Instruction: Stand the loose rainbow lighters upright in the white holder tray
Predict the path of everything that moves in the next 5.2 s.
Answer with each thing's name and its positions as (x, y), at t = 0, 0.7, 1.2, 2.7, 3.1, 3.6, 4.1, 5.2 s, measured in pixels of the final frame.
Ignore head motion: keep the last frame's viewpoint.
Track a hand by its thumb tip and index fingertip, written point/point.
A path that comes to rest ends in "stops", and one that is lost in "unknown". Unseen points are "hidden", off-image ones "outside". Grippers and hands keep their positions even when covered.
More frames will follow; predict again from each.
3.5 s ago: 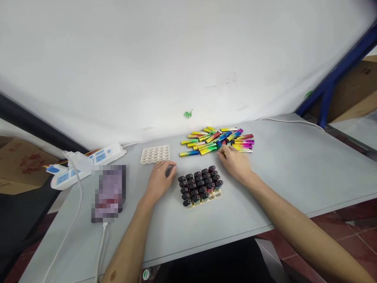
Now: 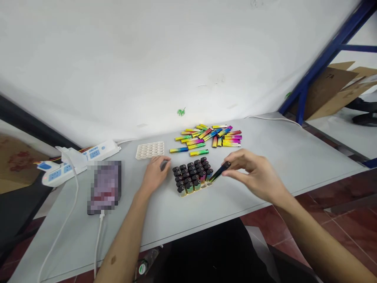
blue and gold lighter: (219, 172) (205, 180) (203, 180) (203, 180) (203, 180) (203, 180) (203, 180) hidden
green and gold lighter: (199, 153) (199, 153) (199, 153) (225, 146) (224, 146) (216, 156) (214, 178) (207, 181)
left hand: (169, 163)/(170, 161) (168, 163)/(170, 162) (168, 163)/(170, 162) (168, 163)/(170, 162) (168, 163)/(170, 161) (168, 163)/(170, 162) (169, 164)/(171, 162) (186, 194)/(173, 166)
right hand: (223, 175)/(225, 162) (207, 184)/(206, 180) (211, 147)/(211, 151) (224, 136)/(225, 151) (224, 136)/(217, 147) (221, 148)/(221, 152) (218, 177)/(219, 173) (162, 156)/(161, 152)

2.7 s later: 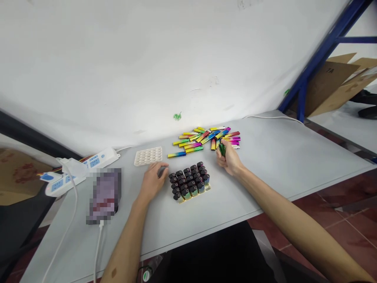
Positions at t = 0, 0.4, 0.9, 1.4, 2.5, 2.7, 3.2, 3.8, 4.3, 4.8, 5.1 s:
white holder tray filled with lighters: (190, 185) (190, 185) (190, 185) (190, 185) (189, 187) (173, 191) (149, 177) (142, 153) stops
white holder tray: (148, 156) (148, 156) (148, 156) (148, 156) (147, 158) (145, 157) (203, 151) (198, 169) (197, 169) stops
green and gold lighter: (222, 149) (221, 150) (213, 161) (211, 184) (204, 186) (190, 189) hidden hidden hidden hidden hidden
left hand: (166, 169)/(168, 167) (166, 168)/(168, 167) (166, 169)/(169, 167) (167, 169)/(169, 168) (184, 201)/(170, 172) (171, 205)/(159, 178) (145, 186)/(137, 164) (143, 159)/(122, 137) (189, 171)/(191, 169) (188, 172)/(189, 171) (192, 179)/(185, 163)
right hand: (221, 139)/(222, 154) (221, 139)/(215, 150) (217, 152)/(219, 156) (215, 182)/(216, 178) (160, 162)/(159, 158) (157, 160)/(158, 159) (218, 158)/(220, 159) (211, 170)/(209, 167) (214, 148)/(214, 148) (214, 156)/(213, 149) (214, 154)/(213, 149)

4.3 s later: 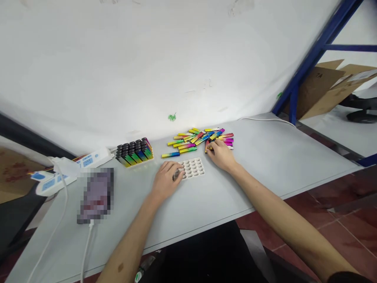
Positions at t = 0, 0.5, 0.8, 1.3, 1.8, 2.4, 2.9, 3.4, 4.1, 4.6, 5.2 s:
white holder tray: (190, 169) (190, 169) (188, 170) (189, 171) (190, 172) (190, 172) (192, 172) (203, 178) (204, 178) (195, 176) (196, 177)
red and gold lighter: (207, 147) (206, 153) (207, 151) (208, 149) (214, 147) (217, 148) (213, 149) (195, 162) (189, 168) (189, 168) (179, 171)
blue and gold lighter: (212, 145) (212, 145) (212, 145) (212, 145) (212, 145) (212, 145) (212, 145) (212, 145) (212, 145) (212, 153) (206, 149)
left hand: (182, 171)/(184, 169) (180, 172)/(182, 171) (185, 179)/(178, 163) (185, 180)/(179, 164) (183, 179)/(175, 160) (182, 185)/(175, 165) (185, 186)/(178, 169) (196, 193)/(188, 173) (197, 193)/(189, 174) (190, 192)/(180, 172) (181, 174)/(179, 174)
right hand: (208, 148)/(207, 149) (207, 156)/(207, 150) (207, 154)/(206, 150) (202, 149)/(203, 148) (214, 136)/(213, 153) (216, 138)/(217, 152) (214, 138)/(207, 148) (193, 162)/(197, 159) (196, 156)/(197, 158) (210, 152)/(213, 150) (204, 148)/(201, 144)

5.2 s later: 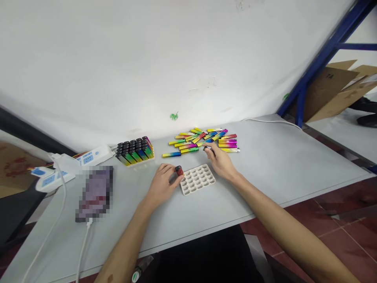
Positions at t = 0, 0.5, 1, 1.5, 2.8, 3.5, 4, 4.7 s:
blue and gold lighter: (209, 150) (209, 154) (217, 151) (218, 152) (191, 171) (188, 169) stops
blue and gold lighter: hidden hidden hidden hidden (207, 141) (209, 141) (201, 150) (211, 151)
left hand: (182, 175)/(180, 175) (186, 179)/(181, 175) (193, 197)/(184, 176) (192, 200)/(184, 177) (194, 201)/(183, 181) (191, 197)/(182, 179) stops
right hand: (206, 149)/(203, 145) (208, 144)/(208, 161) (215, 141)/(218, 156) (215, 142)/(218, 156) (203, 152)/(200, 152) (211, 144)/(206, 139) (201, 152)/(209, 153) (209, 146)/(206, 151)

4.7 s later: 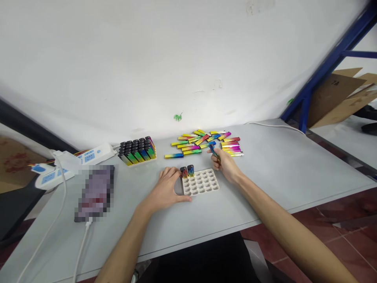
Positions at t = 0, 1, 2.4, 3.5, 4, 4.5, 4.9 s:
blue and gold lighter: (214, 153) (222, 152) (199, 166) (198, 169) stops
silver and gold lighter: (234, 154) (234, 154) (234, 154) (226, 153) (207, 155) (217, 155) (217, 152)
right hand: (213, 148)/(210, 154) (221, 142)/(223, 159) (199, 167)/(200, 161) (219, 154)/(219, 156) (218, 160)/(212, 154) (218, 144)/(216, 147) (212, 148)/(210, 150)

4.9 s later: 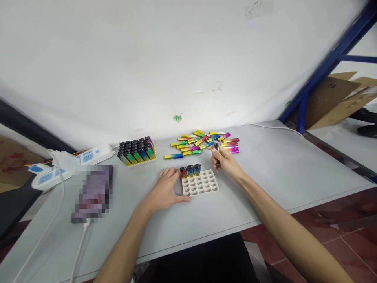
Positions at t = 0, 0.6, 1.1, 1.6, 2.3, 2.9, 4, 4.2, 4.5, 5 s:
silver and gold lighter: (217, 153) (223, 155) (220, 156) (205, 164) (205, 169) stops
right hand: (212, 149)/(210, 151) (222, 144)/(225, 159) (217, 146)/(222, 163) (206, 159)/(204, 160) (210, 172)/(207, 167) (218, 156)/(222, 161) (227, 139)/(220, 154) (226, 141)/(227, 156) (228, 141)/(228, 156) (225, 143)/(224, 157)

